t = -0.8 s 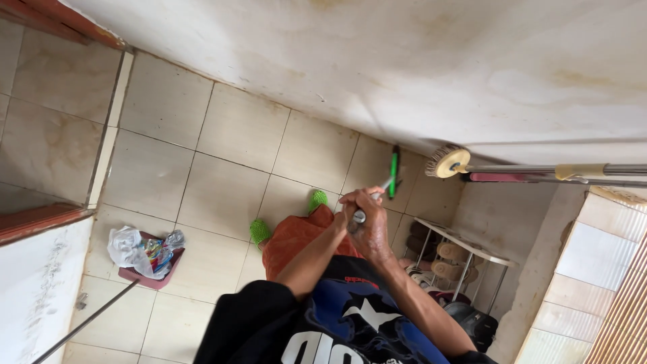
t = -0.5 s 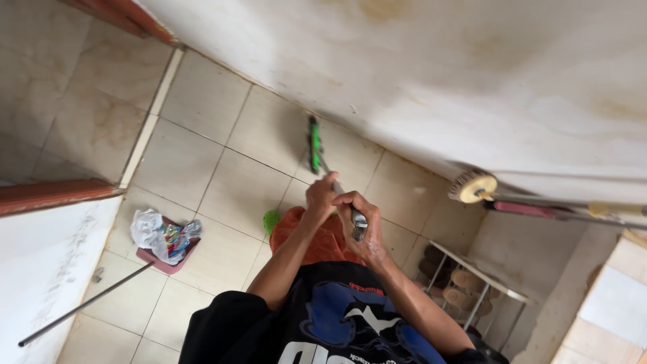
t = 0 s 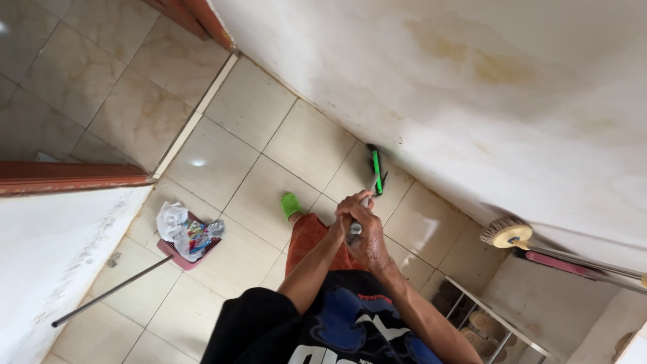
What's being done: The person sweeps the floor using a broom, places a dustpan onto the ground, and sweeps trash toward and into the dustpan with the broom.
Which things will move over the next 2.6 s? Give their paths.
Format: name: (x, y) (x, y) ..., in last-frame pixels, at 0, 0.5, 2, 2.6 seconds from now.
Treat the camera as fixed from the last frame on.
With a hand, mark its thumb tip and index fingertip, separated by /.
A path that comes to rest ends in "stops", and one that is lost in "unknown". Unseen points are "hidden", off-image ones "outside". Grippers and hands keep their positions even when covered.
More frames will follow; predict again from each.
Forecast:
green broom with metal handle: (370, 191) (268, 132) (180, 120) (214, 58)
left hand: (372, 197)/(370, 188) (303, 154)/(295, 143) (223, 120)/(219, 124) (252, 75)/(251, 83)
right hand: (346, 214)/(340, 212) (291, 166)/(285, 166) (177, 100)/(174, 104) (216, 56)/(209, 55)

